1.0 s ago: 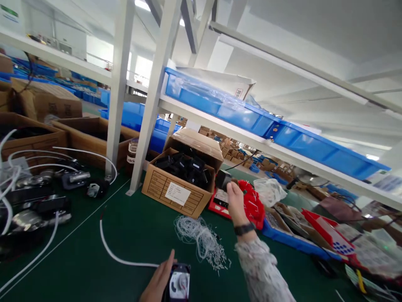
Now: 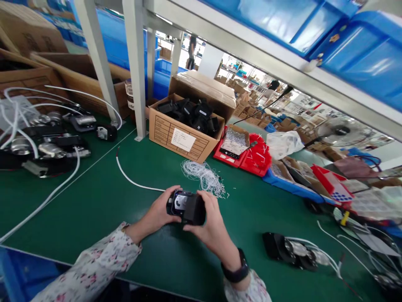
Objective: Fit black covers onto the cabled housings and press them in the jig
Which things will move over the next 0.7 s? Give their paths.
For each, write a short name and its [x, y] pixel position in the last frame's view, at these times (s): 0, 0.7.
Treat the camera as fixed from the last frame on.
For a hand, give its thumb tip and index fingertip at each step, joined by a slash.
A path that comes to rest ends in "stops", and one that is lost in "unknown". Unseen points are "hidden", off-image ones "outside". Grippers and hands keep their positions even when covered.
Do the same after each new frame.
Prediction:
black housing with white cable and metal fitting: [178, 204] [171, 207]
black square cover: [194, 210] [179, 206]
left hand: [181, 217]/[180, 188] [176, 209]/[178, 188]
right hand: [186, 227]/[198, 193] [181, 217]/[183, 206]

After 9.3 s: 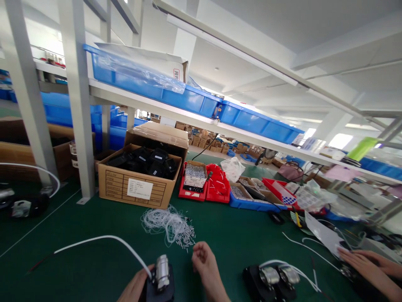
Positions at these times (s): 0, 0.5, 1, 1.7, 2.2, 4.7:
black housing with white cable and metal fitting: hidden hidden [159, 286] [160, 286] outside hidden

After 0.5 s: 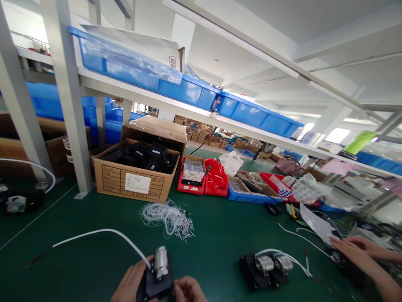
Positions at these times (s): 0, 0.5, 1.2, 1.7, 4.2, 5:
black housing with white cable and metal fitting: hidden [158, 276] [159, 276] outside hidden [249, 249]
black housing with white cable and metal fitting: hidden hidden hidden hidden [65, 231] [122, 270]

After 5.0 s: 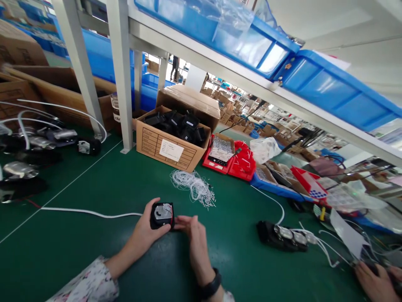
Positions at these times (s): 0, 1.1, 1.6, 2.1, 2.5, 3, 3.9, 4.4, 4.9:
black housing with white cable and metal fitting: [162, 215] [163, 213] [163, 214] [176, 220] [181, 220] [178, 222] [177, 222] [177, 223] [176, 227]
thin white gasket ring: hidden hidden [223, 207] [215, 240] [215, 239] [194, 232] [182, 222] [180, 222] [179, 225]
left hand: [168, 221]/[160, 200] [167, 220]/[161, 199] [166, 221]/[160, 199] [179, 234]/[174, 206] [183, 237]/[180, 207] [179, 241]/[179, 204] [177, 238]/[180, 204] [178, 242]/[173, 202] [176, 242]/[171, 214]
right hand: [194, 215]/[183, 213] [216, 169]/[216, 171] [225, 195]/[226, 198] [228, 229]/[229, 227] [223, 239]/[225, 244] [203, 229]/[207, 234] [187, 217]/[188, 219] [188, 209]/[188, 211] [177, 210]/[176, 212]

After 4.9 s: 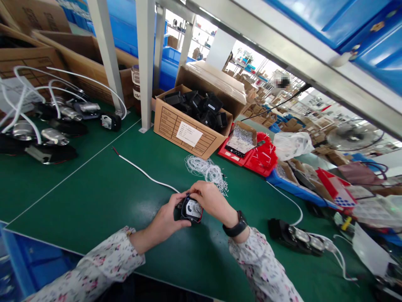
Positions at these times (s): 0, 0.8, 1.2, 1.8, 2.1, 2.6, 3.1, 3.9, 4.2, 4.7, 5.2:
black housing with white cable and metal fitting: [190, 210] [191, 212] [192, 211] [192, 211] [192, 210] [193, 210] [194, 207] [194, 203] stops
black square cover: hidden hidden hidden hidden hidden hidden hidden hidden hidden [211, 113] [245, 143]
left hand: [189, 224]/[186, 197] [188, 226]/[191, 198] [188, 224]/[191, 197] [188, 223]/[190, 201] [187, 223]/[188, 199] [188, 222]/[192, 196] [189, 199]/[193, 191] [190, 212]/[192, 187] [187, 217]/[190, 188] [191, 214]/[191, 187] [188, 217]/[190, 187]
right hand: [193, 195]/[191, 196] [195, 196]/[196, 198] [195, 195]/[197, 198] [197, 195]/[196, 197] [194, 194]/[195, 198] [203, 201]/[199, 201] [206, 207]/[205, 197] [205, 215]/[207, 193] [238, 140]/[234, 143] [216, 112]/[215, 110] [258, 139]/[247, 142]

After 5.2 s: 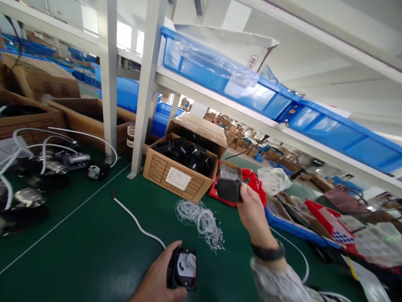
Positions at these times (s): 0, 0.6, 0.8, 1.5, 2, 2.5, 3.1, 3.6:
black housing with white cable and metal fitting: [183, 268] [183, 270] [184, 272] [179, 286] outside outside outside outside
black square cover: [229, 189] outside outside [189, 279] outside hidden hidden hidden
left hand: [178, 293]/[181, 242] [184, 295]/[183, 247] [184, 301]/[184, 248] outside/[193, 256] outside/[167, 285] outside/[190, 289] [194, 259]/[199, 261] [206, 240]/[208, 244]
right hand: [238, 186]/[230, 187] outside/[231, 297] outside/[225, 296] [197, 294]/[193, 274] outside/[176, 296] outside [224, 248]/[225, 251] [227, 273]/[226, 270]

